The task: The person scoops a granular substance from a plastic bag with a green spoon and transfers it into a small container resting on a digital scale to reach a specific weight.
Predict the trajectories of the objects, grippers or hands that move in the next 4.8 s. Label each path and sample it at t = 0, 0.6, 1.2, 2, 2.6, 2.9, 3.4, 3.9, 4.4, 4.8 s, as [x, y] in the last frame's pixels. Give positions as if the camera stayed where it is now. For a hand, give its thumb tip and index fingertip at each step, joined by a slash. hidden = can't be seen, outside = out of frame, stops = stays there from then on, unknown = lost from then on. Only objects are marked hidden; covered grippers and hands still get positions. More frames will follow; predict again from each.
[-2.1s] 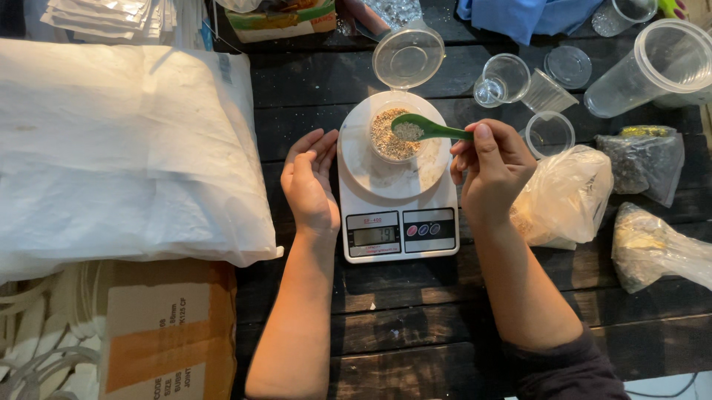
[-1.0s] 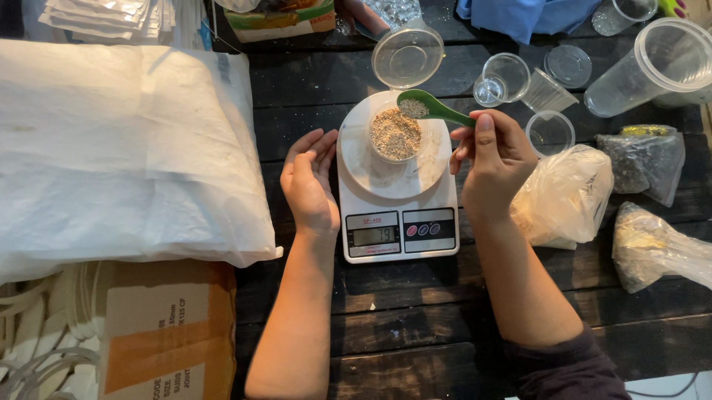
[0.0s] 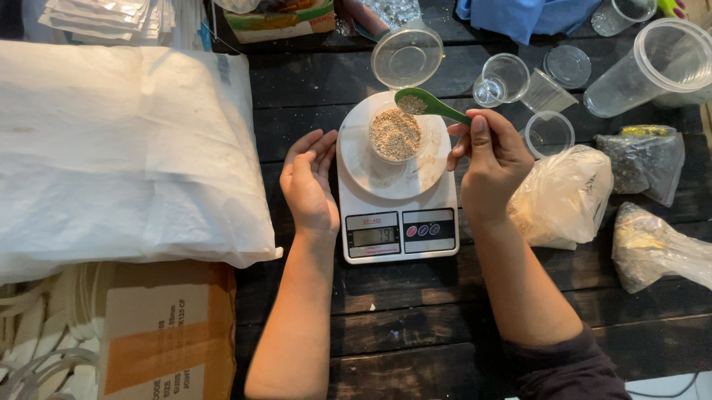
green plastic spoon: [432, 106] [419, 112] [418, 114] [433, 123] [423, 135] [421, 126] [421, 125] [425, 122] [416, 124] [424, 130]
right hand: [480, 119]/[467, 113] [466, 123]/[455, 118] [464, 124]/[452, 120] [484, 127]/[471, 126] [477, 131]/[463, 134] [476, 133]/[461, 134] [471, 131]/[458, 131] [473, 133]/[462, 129] [457, 141]/[447, 137] [472, 139]/[460, 137]

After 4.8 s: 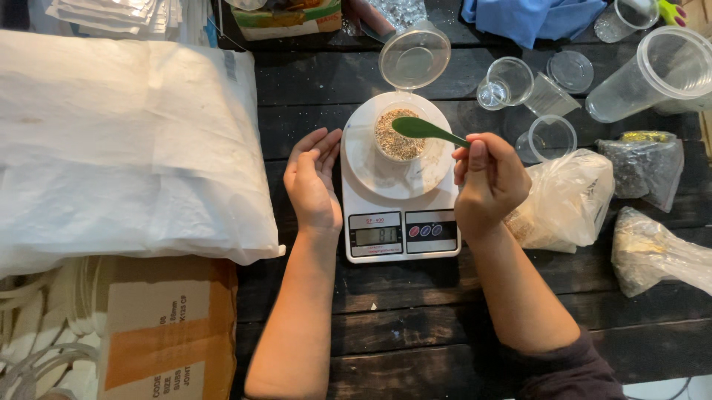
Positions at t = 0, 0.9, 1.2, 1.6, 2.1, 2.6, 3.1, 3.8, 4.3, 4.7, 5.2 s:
green plastic spoon: [429, 130] [431, 126] [443, 117] [425, 129] [421, 130] [427, 122] [420, 134] [432, 118] [420, 136] [419, 132] [423, 122]
right hand: [477, 141]/[465, 138] [476, 120]/[470, 118] [493, 103]/[481, 105] [473, 110]/[461, 116] [464, 112]/[454, 118] [476, 109]/[464, 114] [467, 115]/[455, 121] [484, 110]/[469, 111] [464, 111]/[450, 118] [467, 110]/[452, 115] [467, 110]/[457, 111]

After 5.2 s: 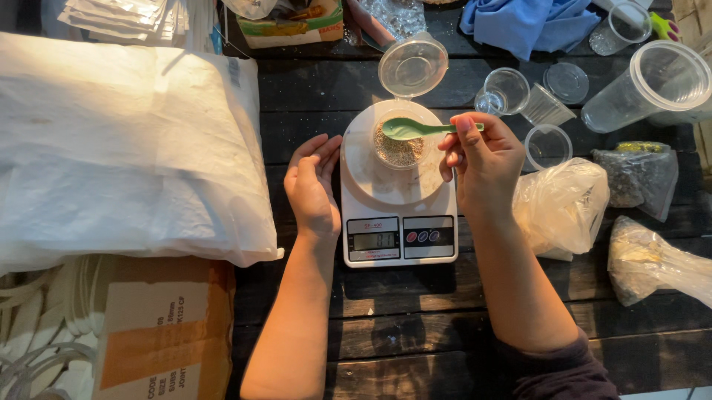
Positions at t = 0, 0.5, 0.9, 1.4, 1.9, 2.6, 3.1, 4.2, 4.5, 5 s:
green plastic spoon: [422, 130] [419, 137] [423, 132] [432, 124] [439, 122] [426, 132] [432, 134] [420, 136] [429, 130] [430, 124]
right hand: [464, 119]/[455, 120] [460, 123]/[451, 125] [463, 122]/[455, 123] [474, 120]/[465, 121] [490, 122]/[473, 123] [468, 121]/[457, 128] [477, 123]/[466, 130] [462, 123]/[451, 130] [472, 118]/[460, 125] [481, 117]/[465, 119]

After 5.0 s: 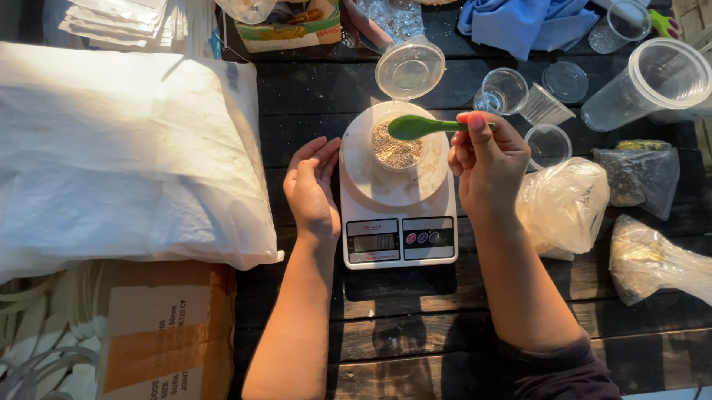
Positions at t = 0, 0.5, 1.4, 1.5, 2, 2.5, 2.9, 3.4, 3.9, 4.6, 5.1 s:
green plastic spoon: [428, 126] [423, 134] [430, 138] [436, 134] [437, 129] [441, 134] [446, 132] [428, 126] [438, 129] [423, 136] [445, 130]
right hand: [479, 117]/[463, 120] [470, 118]/[453, 118] [470, 117]/[455, 125] [479, 115]/[462, 122] [481, 116]/[463, 121] [481, 123]/[464, 125] [480, 127]/[467, 126] [458, 131]/[448, 126] [471, 133]/[459, 127] [460, 123]/[449, 128] [494, 118]/[476, 124]

